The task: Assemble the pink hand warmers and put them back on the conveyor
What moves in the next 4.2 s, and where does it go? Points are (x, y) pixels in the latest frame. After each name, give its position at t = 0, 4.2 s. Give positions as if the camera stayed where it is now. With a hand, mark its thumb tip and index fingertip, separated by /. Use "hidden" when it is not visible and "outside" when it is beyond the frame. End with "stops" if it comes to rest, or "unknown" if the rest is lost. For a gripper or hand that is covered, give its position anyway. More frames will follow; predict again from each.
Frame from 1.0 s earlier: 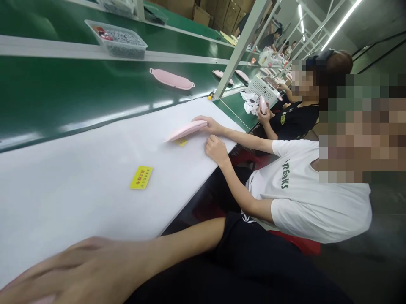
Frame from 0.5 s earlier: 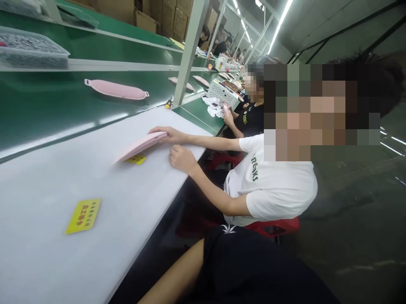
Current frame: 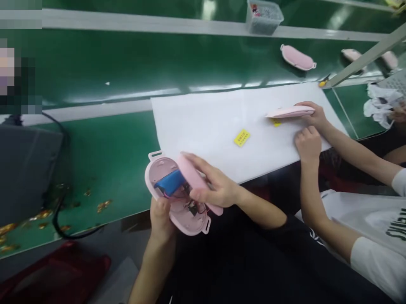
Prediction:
pink hand warmer: (181, 193) (200, 196)
left hand: (161, 197)/(183, 176) (199, 208)/(200, 171)
right hand: (188, 200)/(163, 171) (205, 194)/(193, 154)

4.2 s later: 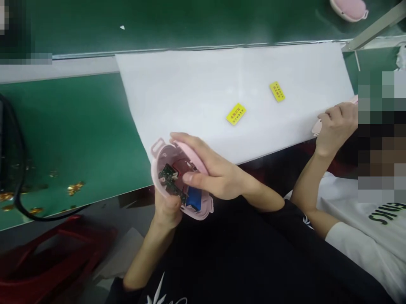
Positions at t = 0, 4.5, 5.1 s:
pink hand warmer: (182, 178) (201, 140) (202, 141)
right hand: (186, 177)/(173, 130) (215, 147)/(211, 138) (215, 151)/(210, 140)

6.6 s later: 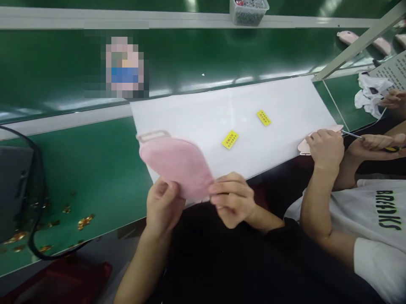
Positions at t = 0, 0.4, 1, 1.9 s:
pink hand warmer: (178, 165) (190, 177) (198, 177) (194, 180)
left hand: (175, 180)/(181, 174) (177, 184)/(184, 171) (189, 184)/(195, 175) (183, 183)/(189, 173)
right hand: (210, 207)/(199, 205) (211, 180)/(207, 166) (200, 178)/(201, 171) (192, 177)/(197, 171)

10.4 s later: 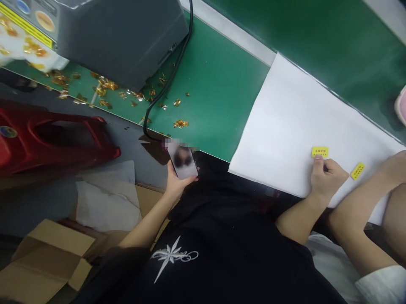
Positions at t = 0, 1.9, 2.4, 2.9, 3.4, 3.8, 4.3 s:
smartphone: (182, 160) hidden hidden (193, 175) stops
right hand: (317, 157)/(319, 172) (250, 123)/(250, 131) unknown

